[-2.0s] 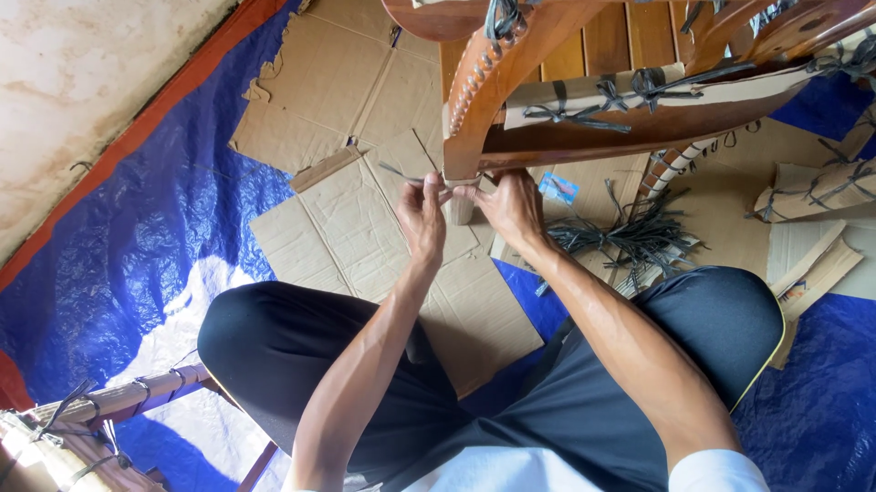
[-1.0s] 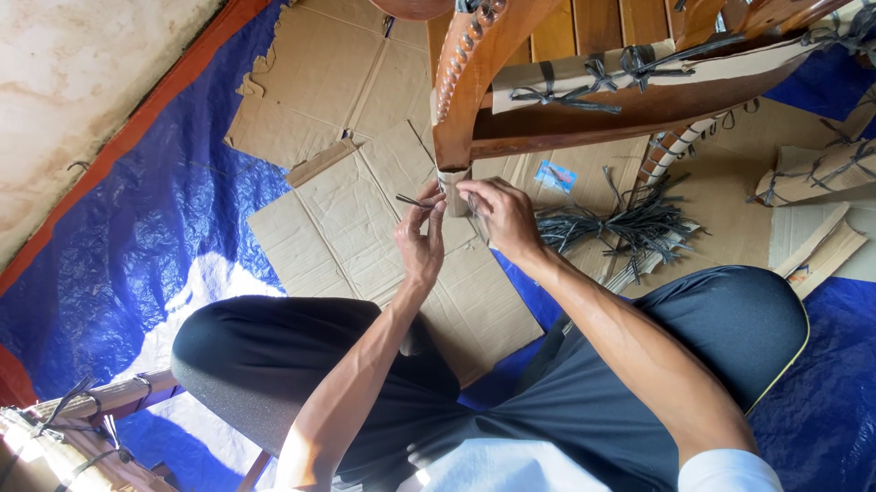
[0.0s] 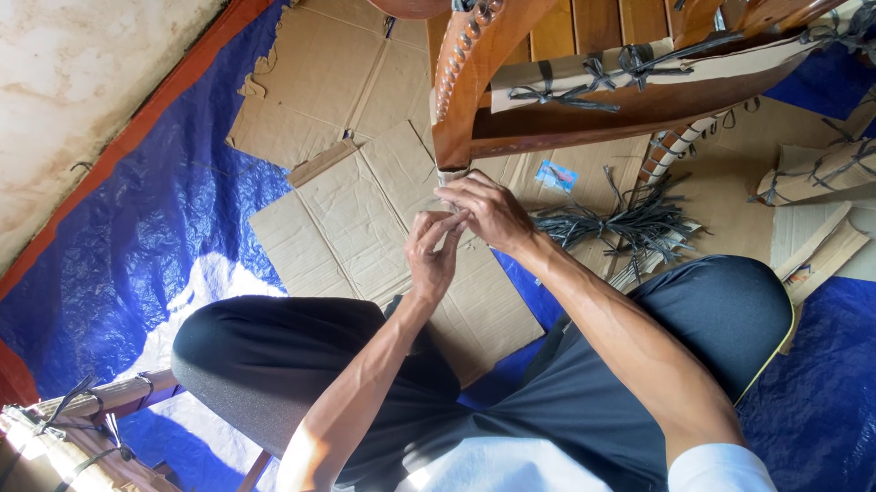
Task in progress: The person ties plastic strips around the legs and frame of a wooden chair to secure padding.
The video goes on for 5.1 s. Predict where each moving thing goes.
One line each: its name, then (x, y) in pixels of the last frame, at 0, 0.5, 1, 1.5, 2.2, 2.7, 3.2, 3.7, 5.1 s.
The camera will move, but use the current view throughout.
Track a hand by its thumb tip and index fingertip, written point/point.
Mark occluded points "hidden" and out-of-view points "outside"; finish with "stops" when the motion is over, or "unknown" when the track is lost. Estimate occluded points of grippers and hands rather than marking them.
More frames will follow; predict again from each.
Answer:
dark gray plastic strip: (449, 206) (445, 189) (449, 185) (452, 184) (446, 177) (447, 179) (439, 178) (450, 185) (450, 195)
left hand: (466, 225)/(464, 211) (439, 201)/(443, 183) (445, 185)/(442, 193) (442, 187)/(448, 187) (441, 187)/(442, 182) (434, 183)/(435, 184) (413, 178)/(418, 178) (434, 186)/(442, 185) (422, 184)/(430, 184)
right hand: (462, 209)/(441, 189) (461, 200)/(447, 189) (457, 196)/(458, 190) (463, 196)/(466, 190) (463, 201)/(465, 191) (463, 195)/(470, 188) (471, 198)/(468, 189) (467, 194)/(462, 173) (472, 196)/(474, 186)

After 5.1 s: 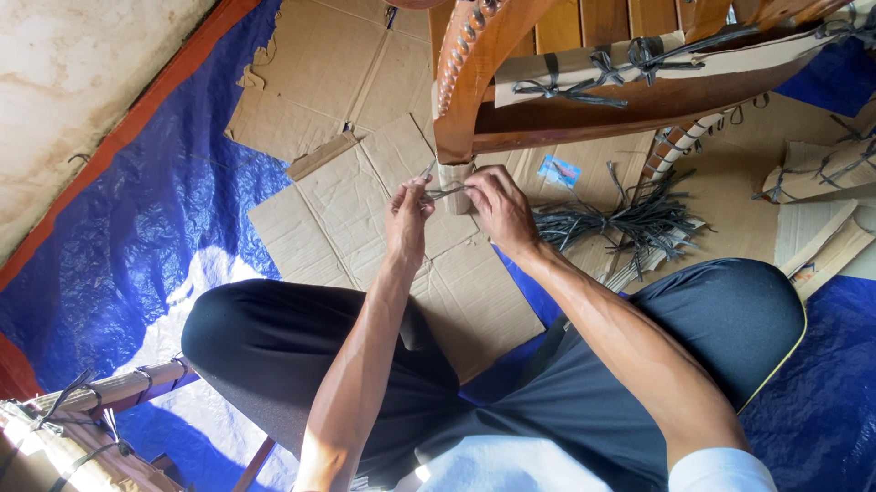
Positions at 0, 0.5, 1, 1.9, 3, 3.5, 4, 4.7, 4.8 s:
dark gray plastic strip: (446, 191) (426, 170) (443, 186) (435, 185) (439, 188) (450, 167) (444, 170) (429, 177) (437, 179)
left hand: (419, 181)/(427, 181) (405, 183)/(411, 180) (446, 200)/(441, 197) (425, 184)/(435, 172) (433, 177)/(437, 198) (411, 160)/(414, 159) (399, 167)/(403, 168) (435, 193)/(432, 188) (427, 181)/(428, 173)
right hand: (469, 193)/(471, 183) (477, 198)/(476, 192) (454, 189)/(458, 177) (446, 191)/(440, 184) (447, 188)/(442, 180) (469, 184)/(474, 181) (460, 196)/(457, 183) (442, 191)/(433, 177) (442, 186)/(433, 180)

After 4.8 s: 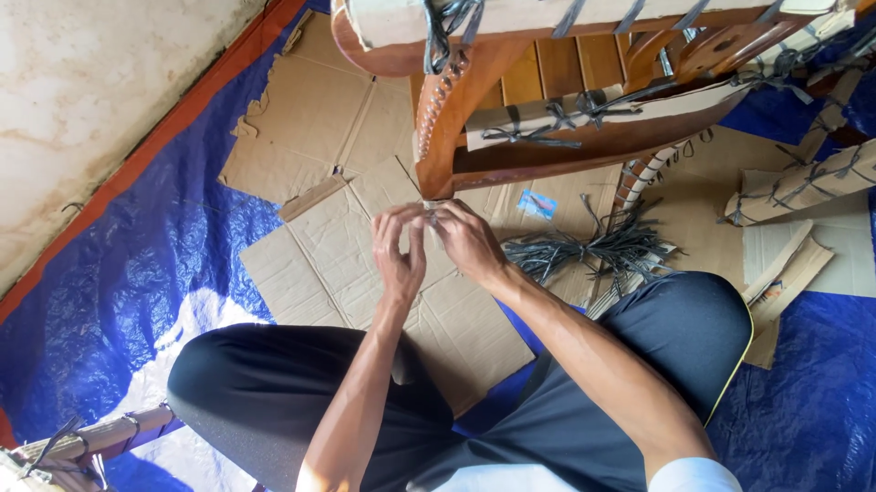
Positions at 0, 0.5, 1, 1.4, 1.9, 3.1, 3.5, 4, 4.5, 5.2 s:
dark gray plastic strip: (430, 216) (434, 218) (435, 214) (432, 211) (441, 212) (456, 209) stops
dark gray plastic strip: hidden hidden hidden hidden hidden hidden hidden (394, 235) (451, 244) (434, 215)
bundle of dark plastic strips: (589, 250) (589, 250) (589, 250) (589, 250) (589, 250) (533, 258) (526, 259) (589, 255) (602, 259) (602, 259)
left hand: (420, 219)/(421, 211) (430, 222)/(430, 210) (434, 224)/(431, 215) (434, 215)/(434, 215) (421, 205)/(422, 205) (470, 253)/(465, 256) (455, 254)/(458, 265) (385, 232)/(393, 235) (443, 229)/(446, 232) (428, 195)/(436, 195)
right hand: (435, 223)/(426, 217) (440, 229)/(435, 219) (443, 221)/(442, 217) (441, 217)/(445, 215) (461, 222)/(468, 215) (528, 270)/(521, 263) (514, 272)/(508, 265) (570, 260)/(568, 251) (476, 242)/(472, 247) (475, 209)/(466, 203)

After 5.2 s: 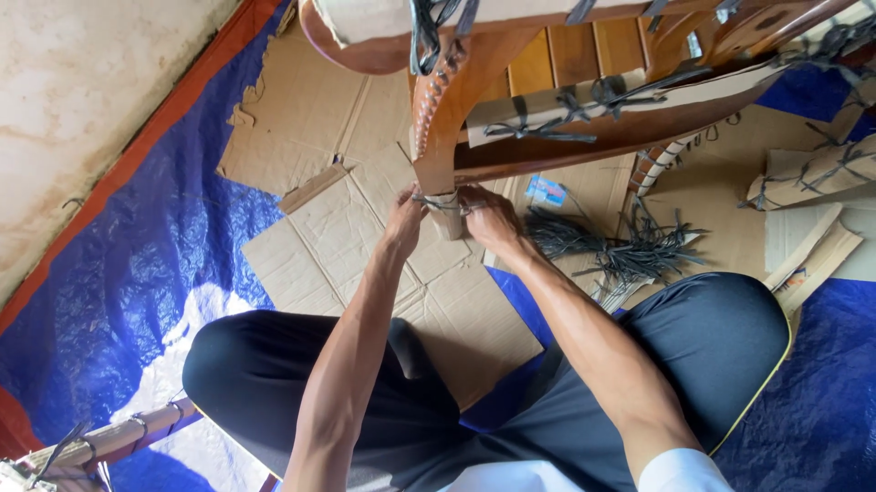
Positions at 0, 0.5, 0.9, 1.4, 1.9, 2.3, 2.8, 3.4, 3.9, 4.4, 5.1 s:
dark gray plastic strip: (427, 205) (414, 184) (417, 205) (440, 232) (433, 225) (433, 216) (436, 212) (441, 206) (448, 204) (447, 204) (440, 213)
left hand: (421, 184)/(430, 183) (423, 184)/(428, 180) (395, 205)/(404, 198) (431, 243)/(430, 233) (446, 256)/(445, 244) (413, 227)/(429, 208) (429, 217)/(426, 213) (421, 206)/(427, 205) (408, 197)/(409, 195) (407, 194)/(408, 196) (433, 207)/(434, 210)
right hand: (468, 199)/(459, 193) (465, 201)/(457, 197) (474, 221)/(475, 215) (454, 231)/(448, 220) (453, 233)/(436, 218) (445, 230)/(431, 222) (445, 225)/(443, 219) (448, 225)/(453, 220) (467, 214)/(471, 216) (456, 214)/(457, 222) (446, 220)/(441, 225)

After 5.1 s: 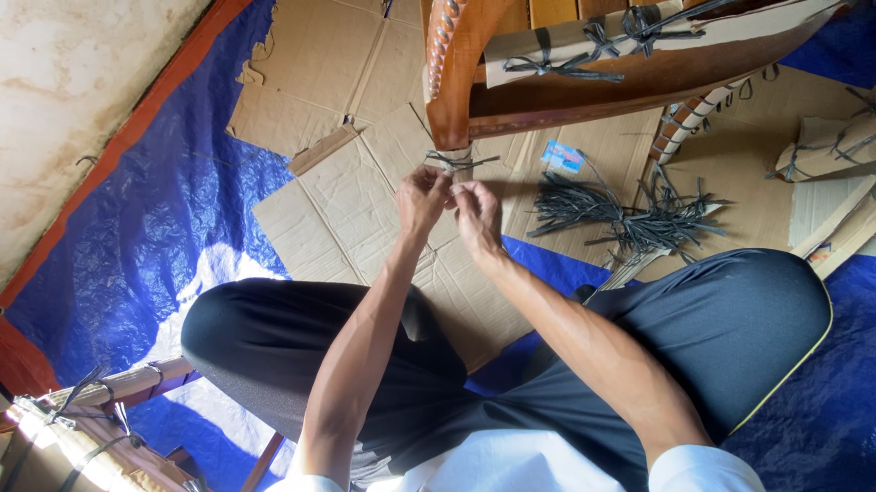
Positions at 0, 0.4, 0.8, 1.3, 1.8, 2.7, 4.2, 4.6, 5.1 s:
dark gray plastic strip: hidden hidden hidden hidden hidden hidden (459, 201) (470, 180) (457, 177)
bundle of dark plastic strips: (620, 216) (620, 216) (620, 216) (620, 216) (620, 216) (598, 213) (607, 224) stops
left hand: (445, 172)/(446, 176) (451, 178)/(455, 183) (448, 176)/(448, 177) (450, 179)/(439, 171) (432, 170)/(429, 167) (458, 214)/(460, 209) (444, 204)/(446, 202) (447, 188)/(446, 180) (450, 167)/(458, 160)
right hand: (458, 184)/(452, 191) (449, 188)/(444, 195) (456, 178)/(449, 185) (464, 169)/(452, 183) (473, 172)/(460, 184) (583, 220)/(582, 212) (542, 216)/(550, 182) (521, 182)/(510, 184) (488, 170)/(481, 157)

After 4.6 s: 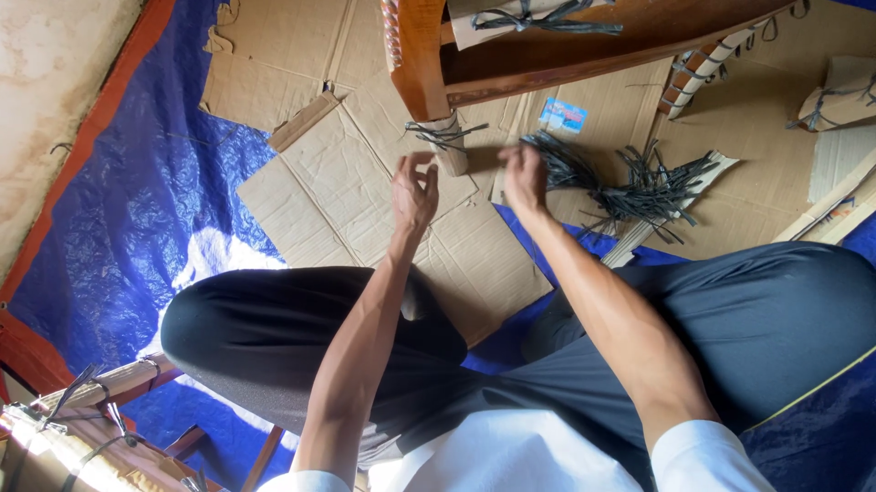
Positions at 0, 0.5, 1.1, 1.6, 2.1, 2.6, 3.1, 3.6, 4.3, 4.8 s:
dark gray plastic strip: (458, 153) (444, 151) (425, 148) (438, 179) (436, 164) (444, 173) (449, 171) (451, 167) (442, 156) (446, 151)
left hand: (433, 164)/(432, 154) (438, 138)/(446, 129) (393, 159)/(403, 161) (426, 183)/(430, 189) (447, 194)/(444, 191) (437, 182)/(437, 173) (446, 175)/(438, 172) (449, 166)/(456, 165) (408, 153)/(406, 155) (409, 139)/(403, 141)
right hand: (515, 151)/(504, 154) (478, 141)/(470, 127) (466, 183)/(470, 181) (449, 184)/(452, 173) (455, 169)/(454, 162) (452, 180)/(444, 175) (456, 178)/(458, 171) (451, 178)/(456, 173) (465, 175)/(469, 177) (479, 171)/(482, 169)

